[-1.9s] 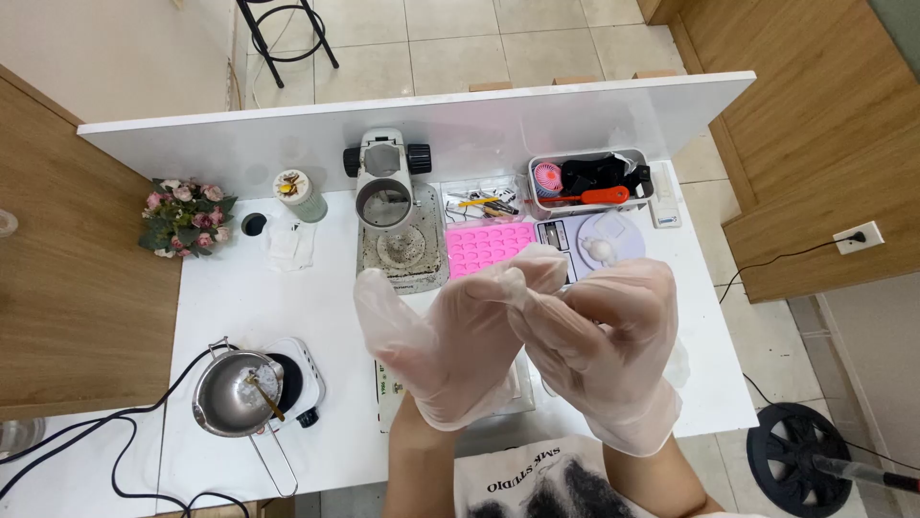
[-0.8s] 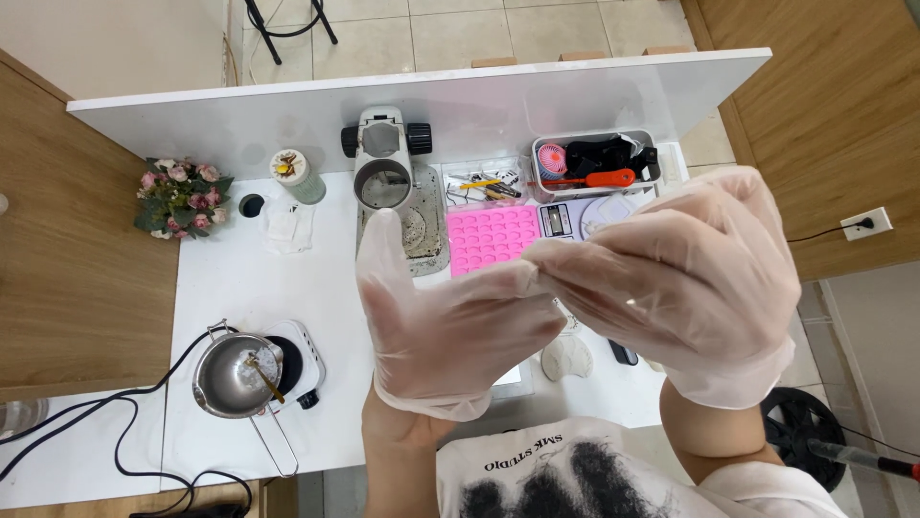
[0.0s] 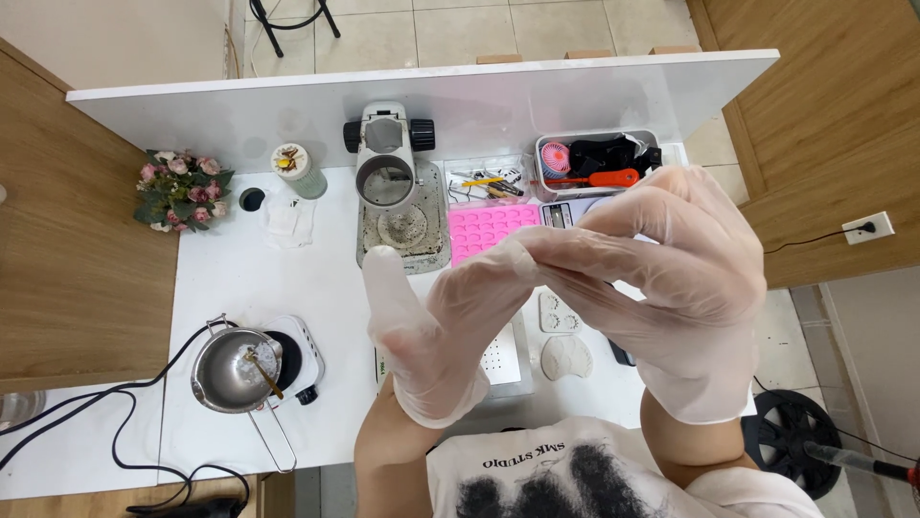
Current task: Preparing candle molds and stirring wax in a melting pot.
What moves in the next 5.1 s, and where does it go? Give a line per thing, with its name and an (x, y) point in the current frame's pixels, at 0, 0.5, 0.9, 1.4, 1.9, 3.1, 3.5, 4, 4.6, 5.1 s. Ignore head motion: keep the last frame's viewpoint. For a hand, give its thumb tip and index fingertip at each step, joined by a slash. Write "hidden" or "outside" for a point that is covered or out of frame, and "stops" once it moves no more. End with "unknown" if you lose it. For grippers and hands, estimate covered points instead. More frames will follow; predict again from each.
left hand: (361, 265)/(548, 259) (318, 361)/(464, 256) (347, 376)/(514, 275) (438, 331)/(525, 311) (459, 323)/(510, 308) (458, 342)/(482, 255) (359, 341)/(519, 279) (376, 276)/(524, 267) (410, 280)/(538, 271) (496, 290)/(543, 247)
right hand: (520, 263)/(539, 233) (565, 222)/(577, 217) (546, 269)/(550, 215) (533, 295)/(521, 251) (602, 231)/(597, 219) (589, 210)/(585, 197) (570, 259)/(542, 235) (559, 280)/(559, 244) (558, 265)/(555, 239) (614, 134)/(622, 144)

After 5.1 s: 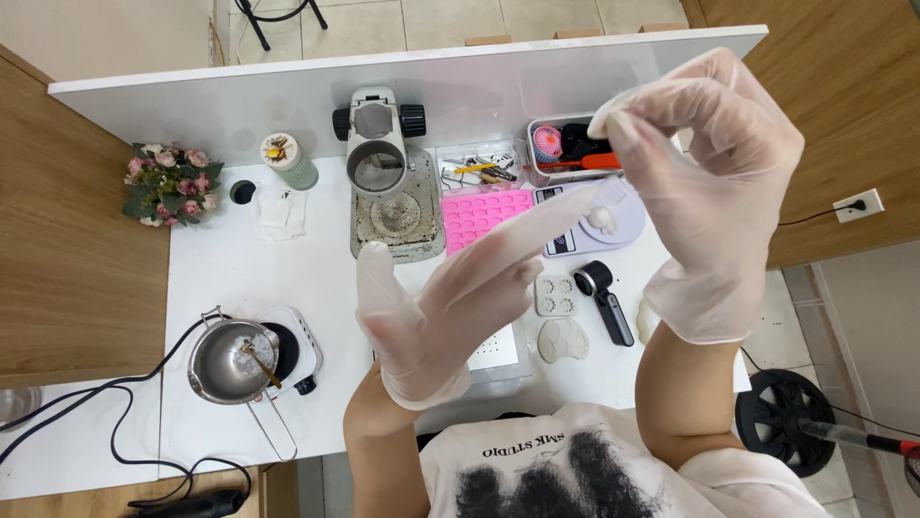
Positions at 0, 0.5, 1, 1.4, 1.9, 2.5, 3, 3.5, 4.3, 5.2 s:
left hand: (495, 276)/(540, 233) (324, 277)/(524, 196) (332, 287)/(490, 232) (340, 251)/(496, 207) (321, 278)/(501, 197) (346, 325)/(493, 214) (322, 283)/(485, 205) (318, 280)/(470, 200) (334, 269)/(498, 200) (330, 266)/(527, 161)
right hand: (613, 114)/(621, 124) (566, 239)/(548, 216) (570, 257)/(563, 216) (582, 214)/(586, 207) (570, 222)/(565, 184) (554, 202)/(567, 189) (677, 90)/(669, 102) (546, 294)/(545, 259) (564, 281)/(583, 268) (573, 259)/(596, 266)

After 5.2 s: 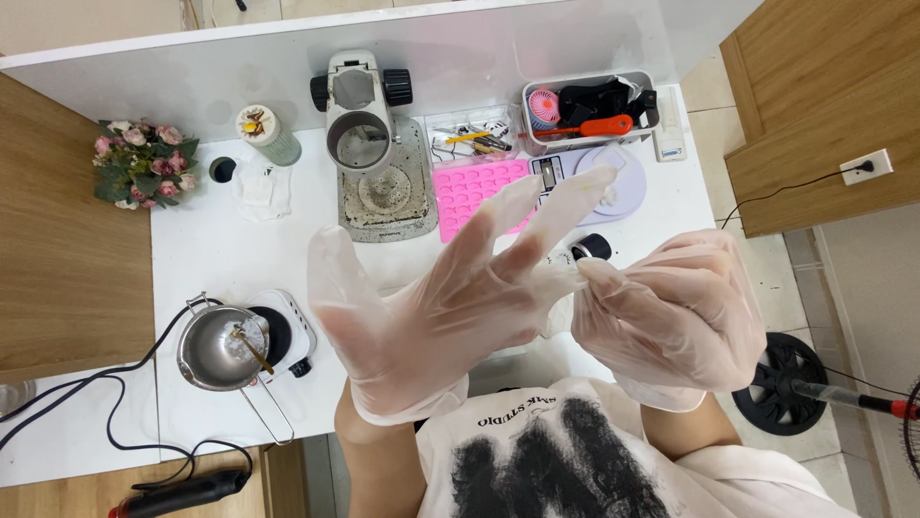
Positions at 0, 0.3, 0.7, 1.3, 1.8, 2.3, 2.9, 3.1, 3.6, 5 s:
left hand: (295, 300)/(525, 161) (308, 314)/(529, 173) (280, 303)/(428, 191) (307, 337)/(471, 199) (286, 322)/(479, 204) (271, 328)/(446, 193) (252, 327)/(454, 169) (263, 335)/(464, 190) (272, 334)/(445, 199) (310, 337)/(433, 191)
right hand: (575, 263)/(600, 277) (578, 277)/(603, 287) (568, 283)/(575, 248) (551, 269)/(568, 234) (557, 282)/(565, 275) (546, 290)/(539, 259) (539, 283)/(544, 263) (551, 284)/(546, 263) (550, 282)/(540, 260) (540, 284)/(543, 266)

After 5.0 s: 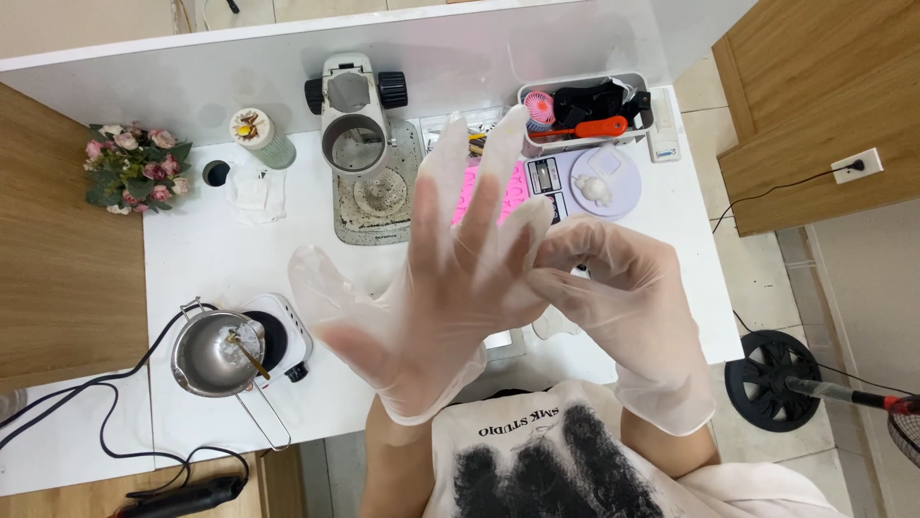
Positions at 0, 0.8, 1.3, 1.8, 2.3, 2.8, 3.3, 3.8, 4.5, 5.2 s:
left hand: (309, 333)/(431, 187) (302, 245)/(430, 178) (286, 304)/(377, 177) (382, 172)/(342, 119) (350, 101)/(375, 46) (414, 36)/(411, 6) (457, 63)/(455, 43) (439, 73)/(454, 56) (231, 71)/outside (233, 198)/(580, 36)
right hand: (538, 279)/(541, 262) (520, 258)/(525, 266) (507, 325)/(535, 271) (453, 260)/(460, 245) (432, 206)/(447, 205) (455, 98)/(466, 89) (454, 124)/(457, 127) (451, 155)/(465, 138) (490, 241)/(518, 202) (580, 250)/(596, 225)

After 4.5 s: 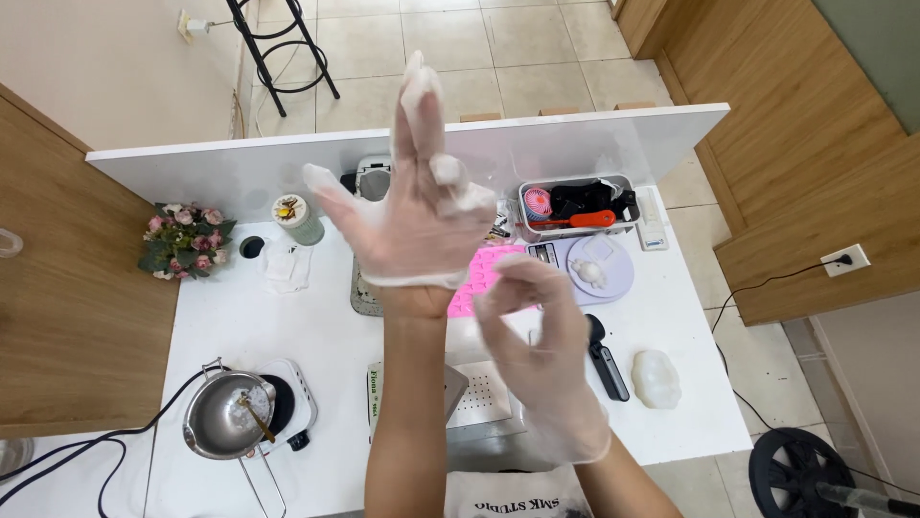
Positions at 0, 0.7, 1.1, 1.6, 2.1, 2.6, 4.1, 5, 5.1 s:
left hand: (291, 172)/(410, 92) (300, 253)/(538, 149) (204, 269)/(391, 136) (241, 274)/(477, 162) (278, 266)/(492, 186) (260, 250)/(432, 154) (461, 125)/(396, 89) (411, 113)/(370, 67) (416, 98)/(368, 49)
right hand: (483, 301)/(506, 268) (552, 304)/(559, 282) (585, 257)/(589, 244) (516, 303)/(518, 274) (544, 286)/(546, 286) (523, 265)/(520, 230) (496, 176)/(515, 170) (490, 212)/(503, 190) (493, 208)/(498, 183)

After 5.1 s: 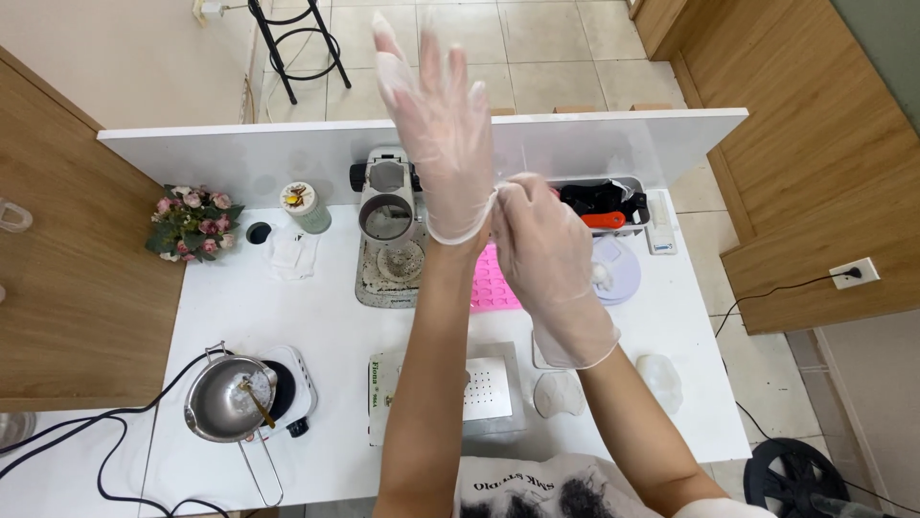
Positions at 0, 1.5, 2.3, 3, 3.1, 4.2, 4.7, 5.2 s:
left hand: (423, 91)/(377, 38) (423, 120)/(358, 74) (432, 117)/(426, 83) (382, 157)/(428, 88) (370, 161)/(419, 85) (369, 242)/(487, 198) (358, 251)/(486, 188) (366, 248)/(499, 201)
right hand: (498, 206)/(504, 181) (465, 247)/(477, 227) (465, 261)/(469, 252) (504, 314)/(518, 304) (508, 318)/(525, 309) (562, 292)/(572, 278) (579, 305)/(592, 265) (574, 307)/(584, 277)

